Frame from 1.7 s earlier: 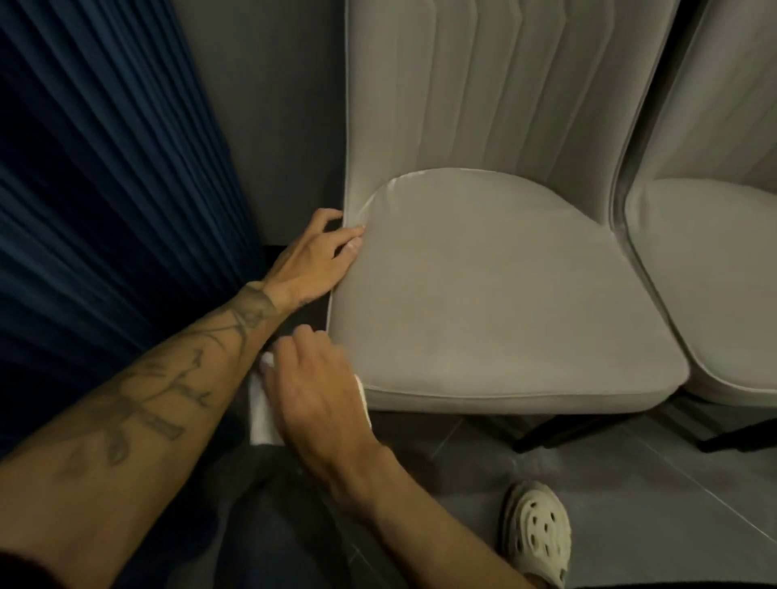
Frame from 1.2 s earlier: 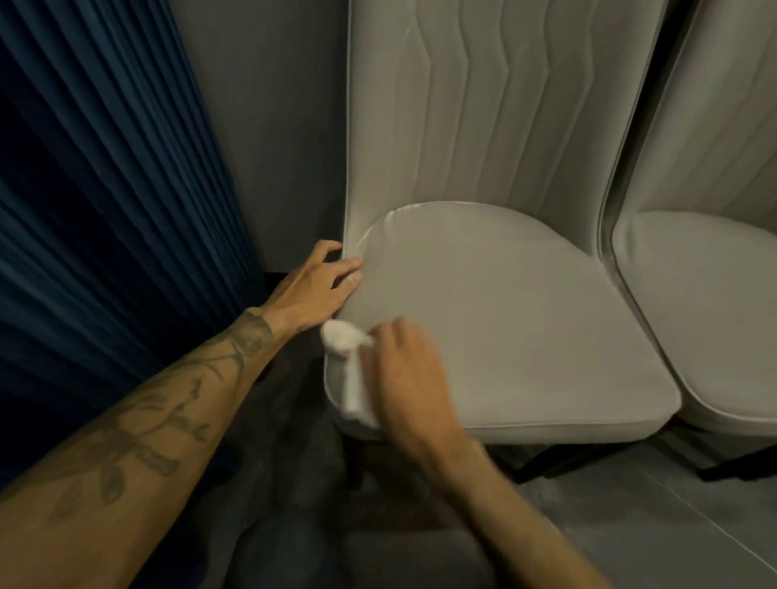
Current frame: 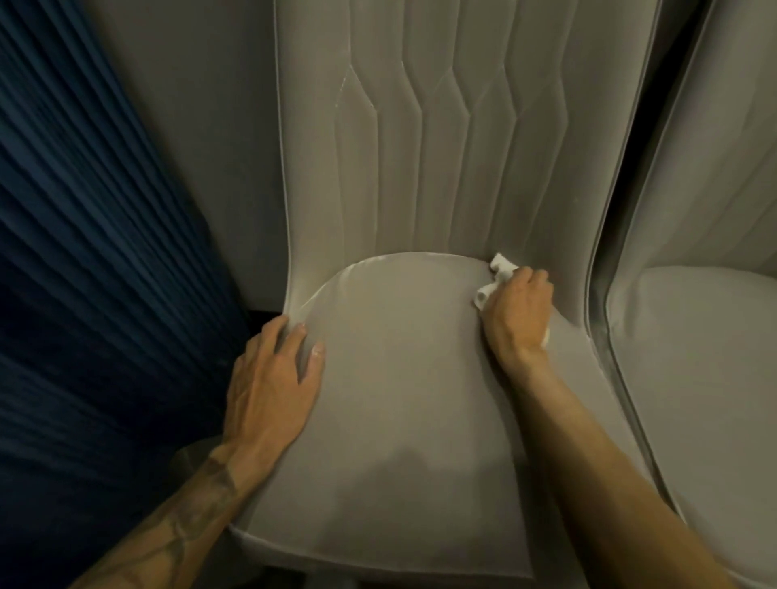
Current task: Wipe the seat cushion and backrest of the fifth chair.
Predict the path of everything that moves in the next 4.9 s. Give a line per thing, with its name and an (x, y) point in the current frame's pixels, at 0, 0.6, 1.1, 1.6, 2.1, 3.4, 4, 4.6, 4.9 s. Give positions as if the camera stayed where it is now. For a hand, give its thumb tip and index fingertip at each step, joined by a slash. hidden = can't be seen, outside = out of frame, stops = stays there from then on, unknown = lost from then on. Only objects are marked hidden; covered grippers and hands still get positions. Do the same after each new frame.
white cleaning cloth: (495, 282) (478, 266) (467, 257) (446, 256) (396, 254) (322, 295) (319, 289) (317, 292) (263, 306)
left hand: (317, 348)/(300, 328) (319, 349)/(302, 330) (315, 342)/(303, 332) (316, 344)/(303, 333) (314, 347)/(301, 332) (310, 353)/(297, 331) (306, 349)/(296, 329) (281, 364)/(275, 356) (246, 402)/(238, 402)
right hand: (514, 286)/(517, 280) (479, 276)/(490, 266) (471, 266)/(478, 264) (454, 267)/(456, 258) (397, 262)/(400, 257) (334, 302)/(331, 300) (324, 294)/(326, 292) (332, 296)/(326, 289) (291, 315)/(275, 301)

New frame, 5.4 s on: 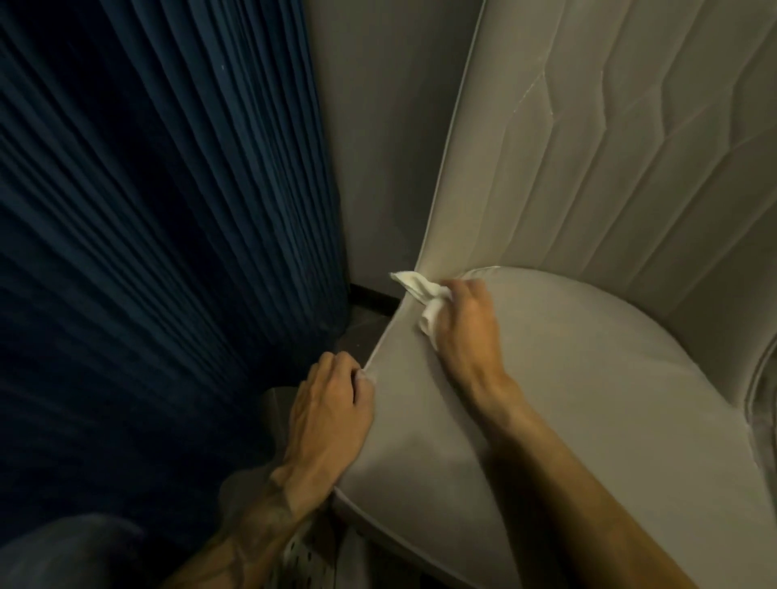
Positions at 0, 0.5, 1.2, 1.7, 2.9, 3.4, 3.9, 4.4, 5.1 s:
white cleaning cloth: (427, 299) (380, 324) (350, 425) (413, 416) (754, 92) outside outside outside outside
left hand: (363, 373)/(360, 384) (306, 382)/(303, 360) (383, 325)/(379, 306) (420, 331)/(410, 321) (523, 34)/outside (525, 39)/outside stops
right hand: (444, 303)/(435, 296) (398, 329)/(387, 313) (356, 415)/(343, 388) (429, 421)/(413, 396) (741, 103)/(769, 80) outside outside outside outside

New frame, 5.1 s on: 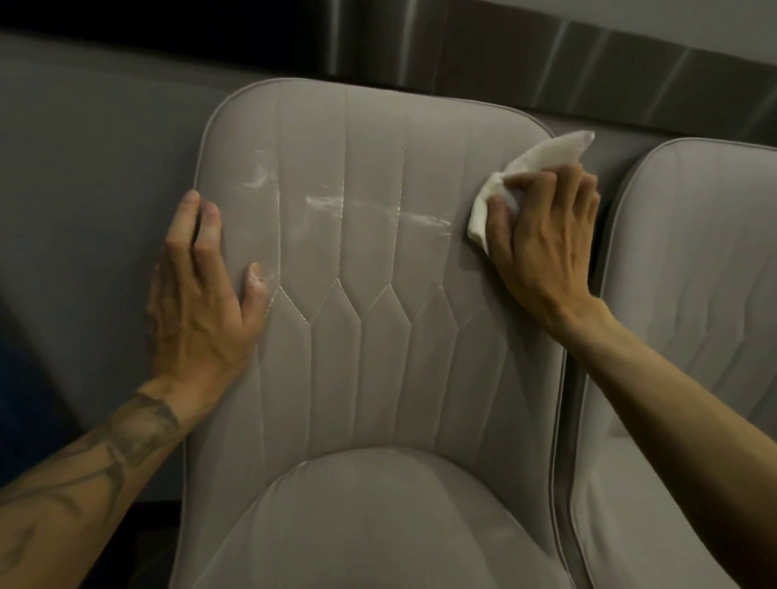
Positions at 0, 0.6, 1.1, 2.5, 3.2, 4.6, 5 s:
white cleaning cloth: (507, 179) (497, 294) (498, 347) (485, 248) (459, 166) (407, 229) (408, 291)
right hand: (496, 197)/(519, 185) (489, 316)/(501, 305) (490, 368)/(500, 357) (479, 260)/(495, 247) (451, 180)/(469, 171) (405, 244)/(420, 227) (413, 308)/(419, 283)

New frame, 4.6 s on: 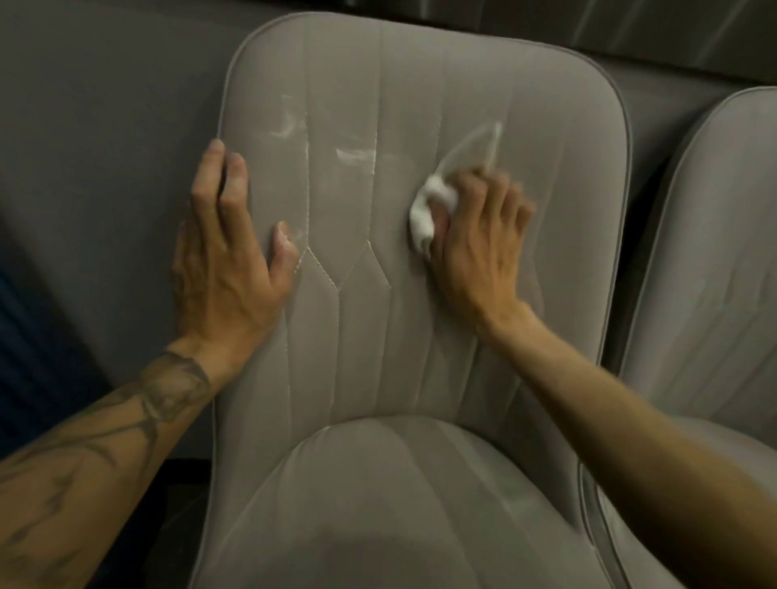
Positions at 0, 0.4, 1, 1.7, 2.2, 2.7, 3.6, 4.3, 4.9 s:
white cleaning cloth: (442, 187) (439, 255) (402, 388) (424, 198) (351, 214) (354, 170) (342, 337) (346, 371) (330, 209)
right hand: (439, 204)/(456, 185) (443, 274)/(451, 248) (416, 391)/(404, 371) (415, 217)/(435, 194) (362, 230)/(369, 202) (353, 188)/(363, 159) (354, 336)/(351, 321) (357, 369)/(354, 356) (327, 224)/(339, 197)

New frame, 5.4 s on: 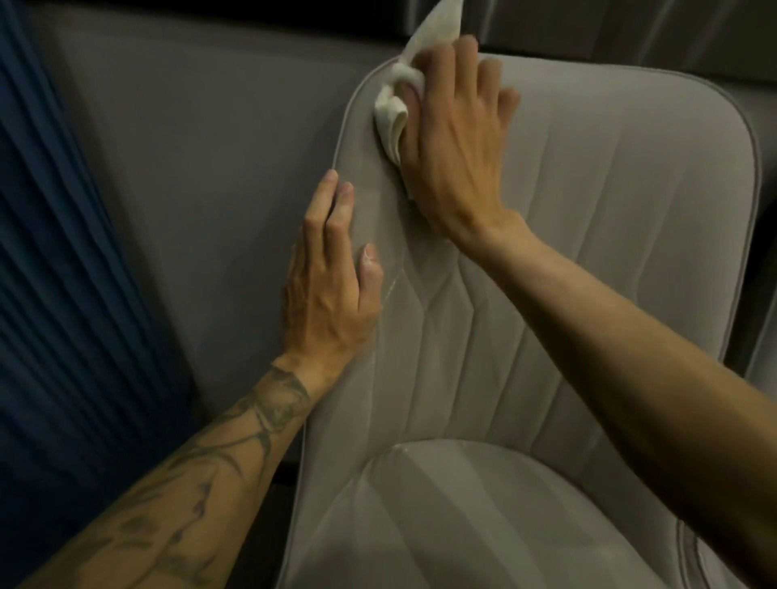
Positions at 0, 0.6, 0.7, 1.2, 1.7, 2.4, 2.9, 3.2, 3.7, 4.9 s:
white cleaning cloth: (406, 80) (355, 196) (360, 134) (361, 136) (376, 200) (374, 367) (375, 470) (460, 441) (417, 442) (325, 521)
left hand: (360, 245)/(340, 188) (354, 255)/(342, 226) (358, 250)/(340, 218) (331, 303)/(311, 242) (323, 303)/(311, 246) (324, 306)/(313, 248) (333, 330)/(309, 273) (331, 467)/(306, 401) outside/(286, 515) outside/(284, 545)
right hand: (410, 84)/(425, 77) (348, 214)/(363, 193) (353, 150)/(372, 126) (357, 154)/(373, 136) (369, 217)/(387, 195) (370, 377)/(382, 353) (375, 469)/(385, 448) (464, 438)/(480, 427) (417, 444)/(426, 436) (326, 524)/(336, 529)

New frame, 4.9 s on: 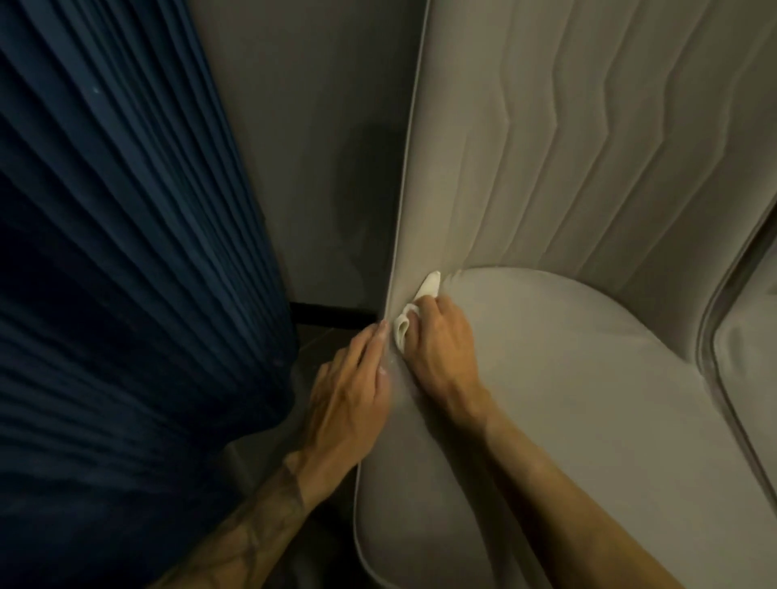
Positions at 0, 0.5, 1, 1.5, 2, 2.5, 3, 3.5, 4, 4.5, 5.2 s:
white cleaning cloth: (413, 310) (294, 399) outside hidden hidden hidden hidden hidden hidden hidden hidden
left hand: (381, 364)/(382, 325) (284, 441)/(286, 399) (230, 540)/(254, 433) unknown
right hand: (415, 309)/(420, 317) (290, 434)/(305, 419) (448, 465)/(458, 458) unknown

